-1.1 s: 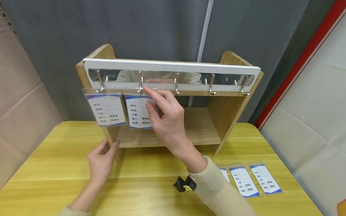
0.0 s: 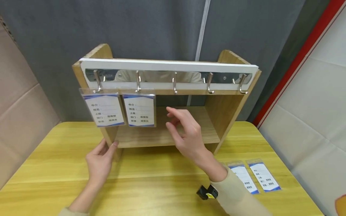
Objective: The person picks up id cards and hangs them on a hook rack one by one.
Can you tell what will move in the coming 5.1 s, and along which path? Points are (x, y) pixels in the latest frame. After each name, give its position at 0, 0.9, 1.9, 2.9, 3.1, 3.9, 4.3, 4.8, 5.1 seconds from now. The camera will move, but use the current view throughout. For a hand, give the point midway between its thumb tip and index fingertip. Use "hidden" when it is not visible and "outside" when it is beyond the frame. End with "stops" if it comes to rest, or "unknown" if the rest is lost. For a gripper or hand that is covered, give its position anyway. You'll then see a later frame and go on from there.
white and blue ID card in clear holder: (221, 182) (221, 182) (221, 182) (221, 182) (221, 182) (221, 181) (221, 180) (219, 175) (217, 176)
right hand: (166, 116) (194, 140) (227, 151) (220, 167) (220, 169) (219, 169) (220, 170) (220, 165) (219, 163)

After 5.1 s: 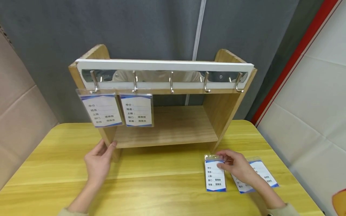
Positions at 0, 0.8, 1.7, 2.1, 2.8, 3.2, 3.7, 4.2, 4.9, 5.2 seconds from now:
white and blue ID card in clear holder: (215, 174) (208, 173) (195, 160) (187, 155) (180, 143) (180, 135) (178, 128) (176, 120) (172, 112) (172, 112)
right hand: (217, 161) (211, 159) (202, 146) (194, 141) (188, 131) (189, 122) (187, 114) (184, 105) (178, 95) (177, 95)

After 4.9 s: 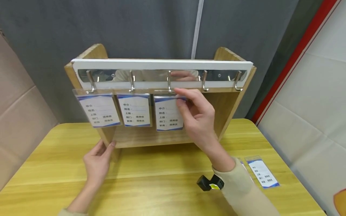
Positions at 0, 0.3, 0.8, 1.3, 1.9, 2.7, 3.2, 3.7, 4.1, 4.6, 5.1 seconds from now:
right hand: (176, 95) (175, 94) (175, 92) (175, 92) (175, 93) (174, 92) (173, 91) (175, 92) (185, 96) (191, 108) (195, 118)

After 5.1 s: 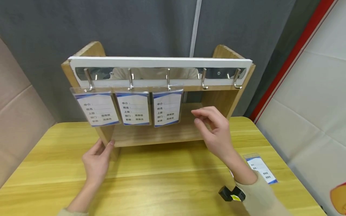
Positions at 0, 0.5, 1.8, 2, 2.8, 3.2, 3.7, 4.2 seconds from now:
right hand: (194, 117) (207, 126) (229, 143) (231, 146) (234, 155) (235, 158) (235, 160) (238, 160)

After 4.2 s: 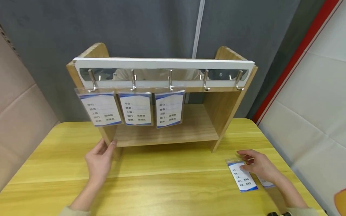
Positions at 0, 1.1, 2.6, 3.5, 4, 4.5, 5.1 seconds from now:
white and blue ID card in clear holder: (242, 176) (242, 175) (240, 173) (233, 170) (228, 166) (224, 159) (217, 151)
right hand: (240, 162) (239, 164) (239, 161) (233, 156) (231, 153) (227, 147) (223, 138)

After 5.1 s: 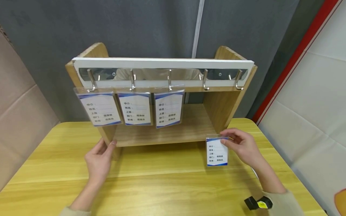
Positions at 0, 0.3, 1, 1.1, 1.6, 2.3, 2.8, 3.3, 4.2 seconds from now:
white and blue ID card in clear holder: (217, 151) (216, 149) (213, 141) (212, 139) (208, 133) (207, 125) (205, 119) (203, 115) (203, 109)
right hand: (222, 138) (221, 136) (221, 128) (220, 127) (218, 119) (218, 110) (216, 105) (216, 100) (214, 92)

